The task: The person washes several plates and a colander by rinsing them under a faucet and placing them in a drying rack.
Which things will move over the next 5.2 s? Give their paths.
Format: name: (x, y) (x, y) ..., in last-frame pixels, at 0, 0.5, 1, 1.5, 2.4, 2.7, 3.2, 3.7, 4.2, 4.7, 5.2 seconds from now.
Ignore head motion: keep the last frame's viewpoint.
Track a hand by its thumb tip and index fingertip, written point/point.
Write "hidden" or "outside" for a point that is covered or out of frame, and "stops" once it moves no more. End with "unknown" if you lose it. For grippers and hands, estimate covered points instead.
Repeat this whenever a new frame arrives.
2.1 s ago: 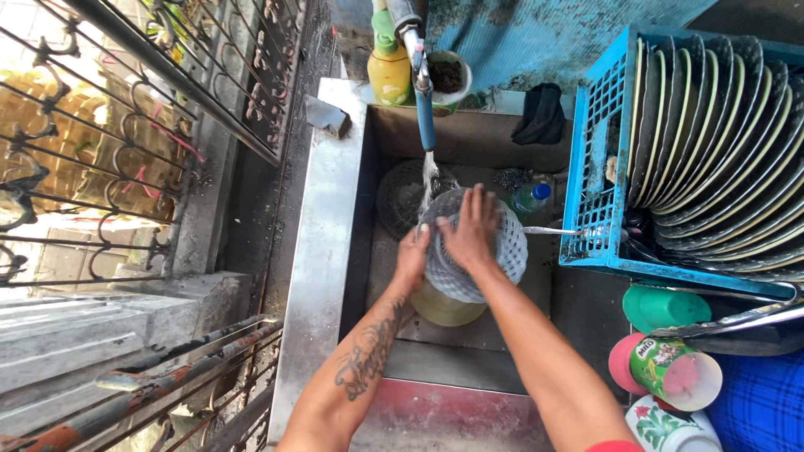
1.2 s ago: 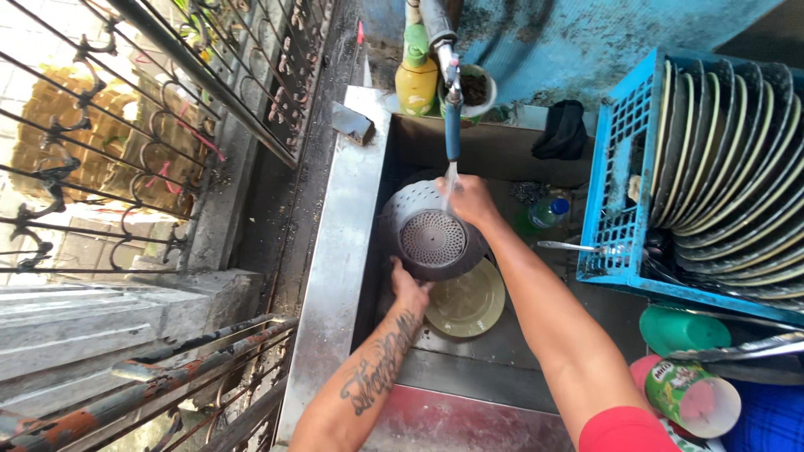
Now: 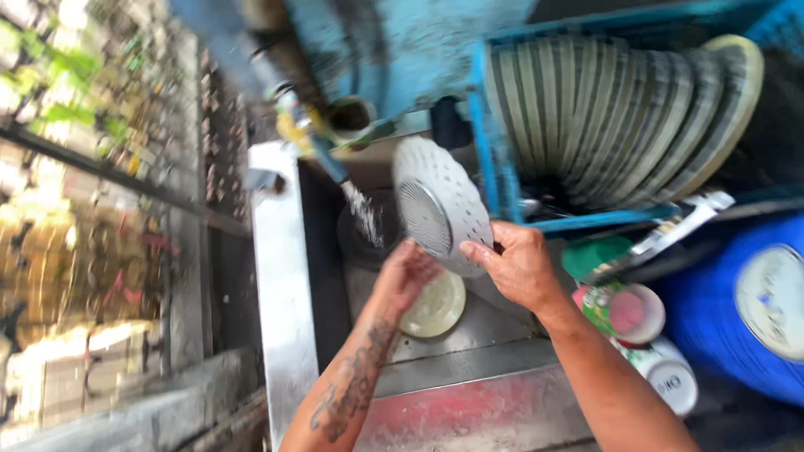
gray perforated plastic colander: (440, 207) (740, 111) (760, 125) (783, 139) stops
pale yellow plate: (432, 303) (432, 303) (432, 303) (432, 303) (410, 290) (399, 247) (396, 207) (390, 212) (400, 218) (380, 240) (372, 228)
left hand: (416, 234)/(421, 242) (657, 108)/(641, 60) (783, 116)/(770, 83) (516, 195)/(510, 186) (385, 290)/(376, 290) (374, 255)/(363, 248) (346, 216)/(355, 212) (339, 211)/(351, 210) (349, 210)/(360, 213) (345, 233)/(368, 239) (344, 230)/(353, 227)
right hand: (468, 247)/(473, 241) (713, 201)/(689, 203) (675, 183)/(680, 174) (518, 275)/(507, 278) (440, 317)/(441, 316) (424, 288)/(424, 283) (362, 206)/(361, 208) (370, 203)/(363, 213) (356, 222)/(357, 200) (381, 220)/(382, 225) (378, 216)/(384, 211)

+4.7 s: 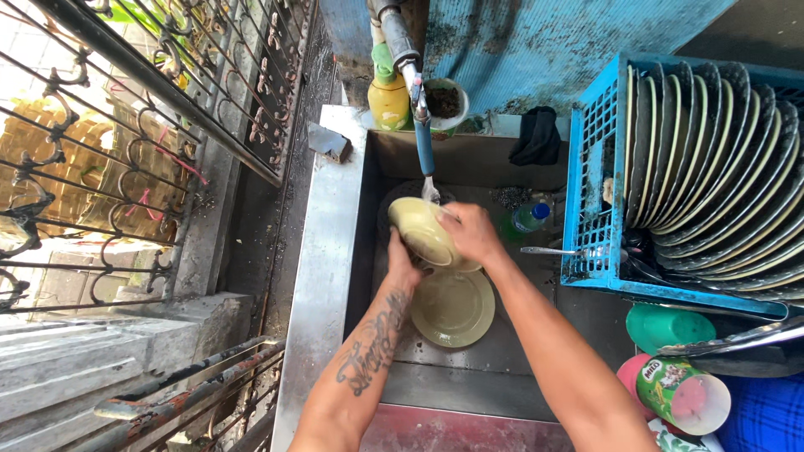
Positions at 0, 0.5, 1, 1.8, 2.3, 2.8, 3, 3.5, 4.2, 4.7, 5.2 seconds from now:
gray perforated plastic colander: (397, 201) (397, 201) (397, 201) (397, 201) (397, 201) (397, 201) (397, 201) (397, 201) (418, 219) (417, 224) (430, 228)
pale yellow plate: (430, 234) (424, 219) (461, 218) outside outside outside outside outside stops
left hand: (396, 217)/(413, 227) (391, 211)/(400, 210) (433, 218)/(454, 230) outside outside outside outside (637, 227)/(633, 199) (400, 236)/(394, 235) (386, 220)/(403, 238) (419, 231)/(431, 239)
right hand: (439, 215)/(438, 220) (439, 210)/(445, 206) (483, 246)/(498, 255) outside outside outside outside (615, 285)/(595, 293) (455, 281)/(455, 282) (433, 238)/(435, 234) (426, 222)/(436, 208)

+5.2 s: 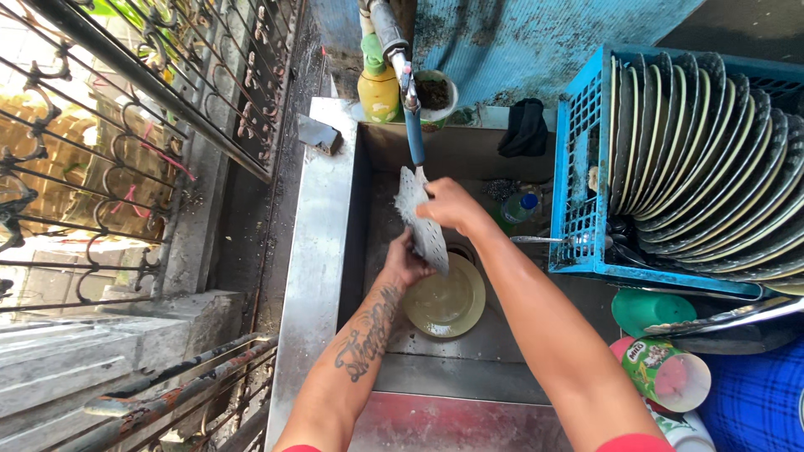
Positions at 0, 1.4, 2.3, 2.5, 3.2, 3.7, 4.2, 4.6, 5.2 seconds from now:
gray perforated plastic colander: (421, 221) (441, 230) outside outside outside stops
pale yellow plate: (443, 295) (443, 295) (443, 295) (443, 295) (443, 295) (444, 293) (425, 251) (432, 236) (434, 210)
left hand: (410, 224)/(422, 233) (426, 238)/(438, 250) outside outside outside (429, 297)/(412, 267) (400, 250)/(390, 248) (408, 230)/(402, 220) (396, 194)/(399, 194)
right hand: (417, 214)/(427, 201) (458, 258)/(472, 258) outside outside outside/(767, 300) (537, 289)/(512, 312) (495, 285)/(481, 303) (460, 273)/(457, 280) (427, 257)/(425, 232)

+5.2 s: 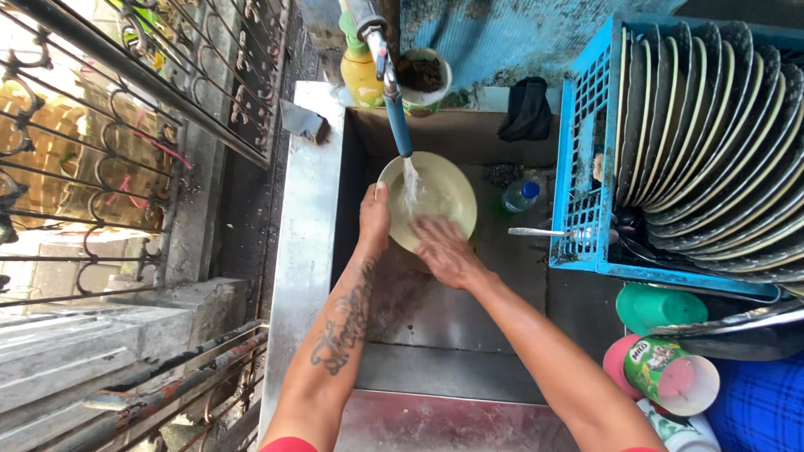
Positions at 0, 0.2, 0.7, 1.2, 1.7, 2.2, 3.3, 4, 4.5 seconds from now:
pale yellow plate: (427, 201) (420, 212) (399, 198) (415, 199) (505, 190) (645, 158) outside outside outside
pale yellow plate: (442, 249) (442, 249) (442, 249) (442, 249) (442, 249) (442, 249) (442, 249) (441, 233) (439, 226)
left hand: (385, 185)/(390, 185) (376, 193)/(380, 196) (372, 205)/(388, 212) (378, 182)/(374, 178) (404, 232)/(401, 237) (510, 170)/(501, 154) (798, 54)/(792, 29) (413, 250)/(408, 257) (404, 223)/(400, 218)
right hand: (417, 251)/(416, 225) (413, 261)/(410, 232) (415, 183)/(409, 185) (447, 240)/(458, 244) (548, 226)/(540, 231) (782, 225)/(755, 231) outside (468, 282)/(464, 277) (451, 270)/(452, 268)

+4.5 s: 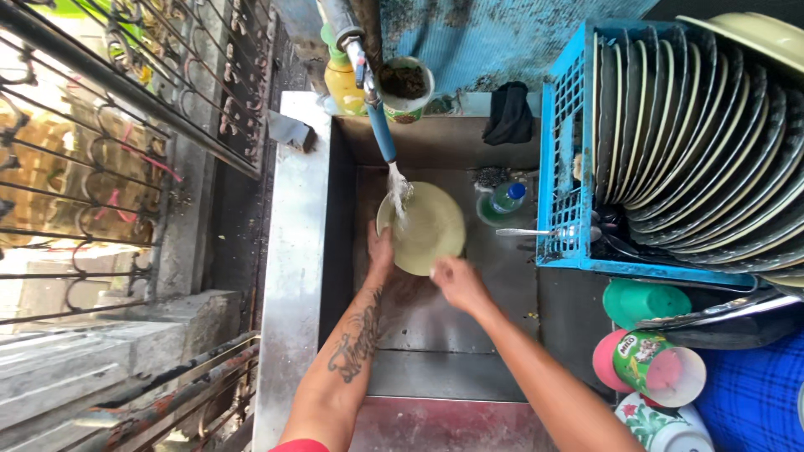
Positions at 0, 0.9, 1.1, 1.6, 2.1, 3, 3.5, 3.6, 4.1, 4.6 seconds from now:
pale yellow plate: (422, 227) (413, 212) (404, 212) (418, 234) (441, 252) (456, 272) (684, 222) (736, 207) (756, 219) (753, 223)
left hand: (388, 226)/(384, 221) (370, 209)/(372, 214) (359, 220)/(355, 213) (360, 204)/(355, 193) (376, 59)/(382, 37) (411, 233)/(437, 240) (564, 210)/(535, 169) (596, 203)/(564, 161) (625, 224)/(602, 173) (639, 237)/(601, 170)
right hand: (436, 270)/(437, 268) (455, 190)/(447, 191) (449, 192)/(443, 194) (442, 229)/(446, 234) (452, 250)/(470, 262) (478, 311)/(490, 325) (765, 285)/(784, 261) outside (784, 273)/outside (765, 273)/outside

